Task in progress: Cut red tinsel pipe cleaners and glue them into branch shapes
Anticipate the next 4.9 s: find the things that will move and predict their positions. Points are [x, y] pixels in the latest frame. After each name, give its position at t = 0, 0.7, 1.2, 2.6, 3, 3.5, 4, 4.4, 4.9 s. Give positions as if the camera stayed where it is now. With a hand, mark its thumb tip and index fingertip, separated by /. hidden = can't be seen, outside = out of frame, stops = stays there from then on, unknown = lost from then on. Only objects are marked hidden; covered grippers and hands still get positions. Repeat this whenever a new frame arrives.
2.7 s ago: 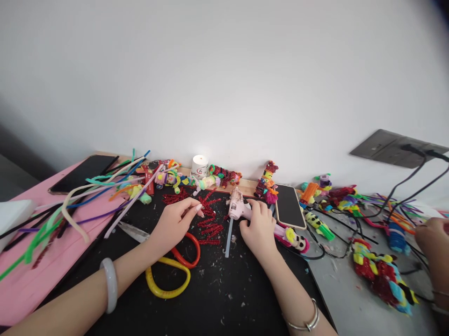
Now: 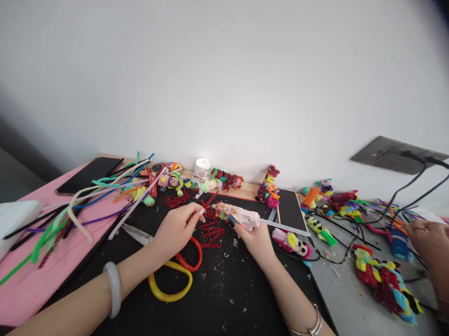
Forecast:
pink hot glue gun: [239, 217] [240, 215] [241, 214] [248, 211] [244, 209] stops
red tinsel pipe cleaner piece: [210, 203] [210, 201] [210, 202] [213, 203] [212, 201] [220, 211] [224, 221] [224, 222] [224, 226]
left hand: [201, 211]/[203, 219] [201, 210]/[203, 218] [201, 211]/[203, 218] [201, 210]/[203, 216] [201, 208]/[202, 216] [208, 214]/[209, 225] [214, 225]/[215, 236] [215, 226]/[214, 237] [218, 231]/[216, 238]
right hand: [235, 224]/[232, 215] [237, 221]/[233, 213] [238, 220]/[234, 214] [242, 216]/[240, 216] [247, 218]/[247, 205] [240, 221]/[232, 215] [230, 225]/[226, 225] [229, 223]/[228, 226] [230, 225]/[233, 230]

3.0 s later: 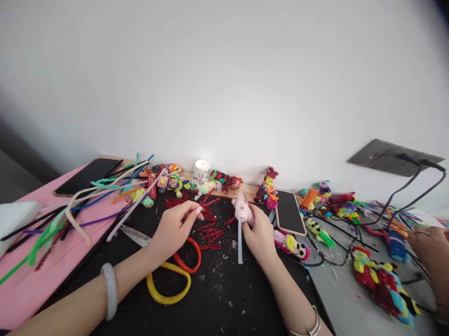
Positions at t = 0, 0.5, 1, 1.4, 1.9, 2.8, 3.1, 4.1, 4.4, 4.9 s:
red tinsel pipe cleaner piece: [210, 203] [218, 213] [223, 222] [222, 223] [223, 227] [219, 229] stops
left hand: [200, 210]/[201, 218] [207, 216]/[208, 226] [213, 226]/[214, 237] [214, 227]/[213, 239] [216, 232]/[214, 240] [213, 232]/[210, 243] stops
right hand: [246, 220]/[246, 206] [238, 222]/[231, 217] [228, 226]/[225, 227] [228, 225]/[227, 227] [229, 226]/[232, 231] [223, 233]/[224, 238] [223, 234]/[225, 242] [222, 236]/[223, 248] stops

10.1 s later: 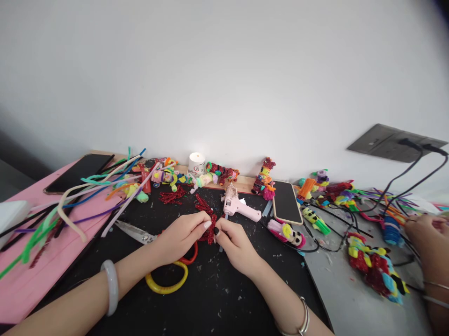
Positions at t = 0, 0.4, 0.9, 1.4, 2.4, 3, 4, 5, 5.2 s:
red tinsel pipe cleaner piece: [213, 228] [211, 230] [213, 234] [212, 235] [212, 234] [211, 237] [216, 220] [218, 226] [217, 225]
left hand: [210, 223]/[206, 235] [211, 224]/[205, 236] [210, 228]/[206, 239] [211, 225]/[209, 236] [210, 226]/[209, 237] [211, 227]/[207, 238] [207, 226]/[216, 216] [208, 229]/[215, 226] [209, 228]/[214, 226]
right hand: [217, 231]/[221, 241] [218, 235]/[222, 244] [220, 228]/[221, 240] [219, 229]/[222, 241] [218, 230]/[222, 242] [217, 231]/[222, 242] [225, 219]/[222, 228] [224, 218]/[229, 234] [225, 218]/[227, 234]

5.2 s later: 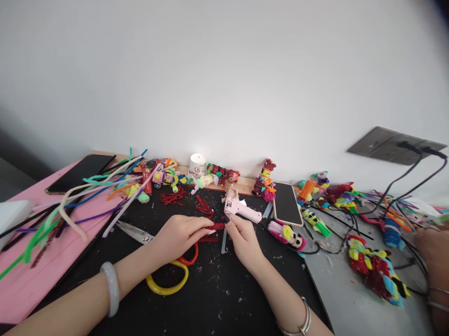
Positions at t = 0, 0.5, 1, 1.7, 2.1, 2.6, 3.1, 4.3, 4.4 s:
left hand: [210, 229]/[214, 227] [210, 230]/[212, 229] [209, 227]/[210, 226] [207, 225]/[208, 225] [207, 226]/[208, 226] [206, 222]/[207, 222] [203, 219]/[206, 218] [200, 219]/[200, 221] [200, 216]/[200, 217]
right hand: [226, 219]/[227, 235] [226, 219]/[234, 234] [226, 218]/[227, 230] [218, 228]/[211, 227] [218, 228]/[211, 228] [219, 226]/[214, 226] [231, 217]/[227, 209] [239, 214]/[228, 212] [239, 214]/[228, 212]

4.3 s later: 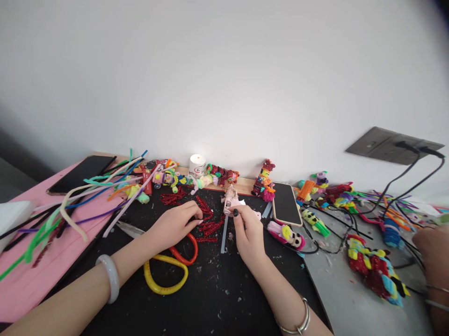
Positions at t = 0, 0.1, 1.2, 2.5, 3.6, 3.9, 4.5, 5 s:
pink hot glue gun: [234, 203] [234, 203] [234, 203] [234, 205] [235, 201] [232, 203] [249, 198] [252, 199]
red tinsel pipe cleaner piece: [206, 216] [205, 217] [217, 216] [210, 205] [220, 221] [222, 229] [214, 211] [210, 213]
left hand: [200, 219]/[199, 221] [200, 216]/[200, 217] [206, 220]/[210, 218] [200, 210]/[201, 218] [213, 220]/[211, 227] [216, 231]/[215, 235] [208, 216]/[210, 218] [203, 218]/[201, 221]
right hand: [238, 214]/[227, 212] [238, 214]/[227, 212] [225, 221]/[220, 224] [244, 217]/[238, 200] [238, 214]/[236, 199] [235, 216]/[232, 201] [244, 208]/[246, 194] [246, 207]/[248, 192]

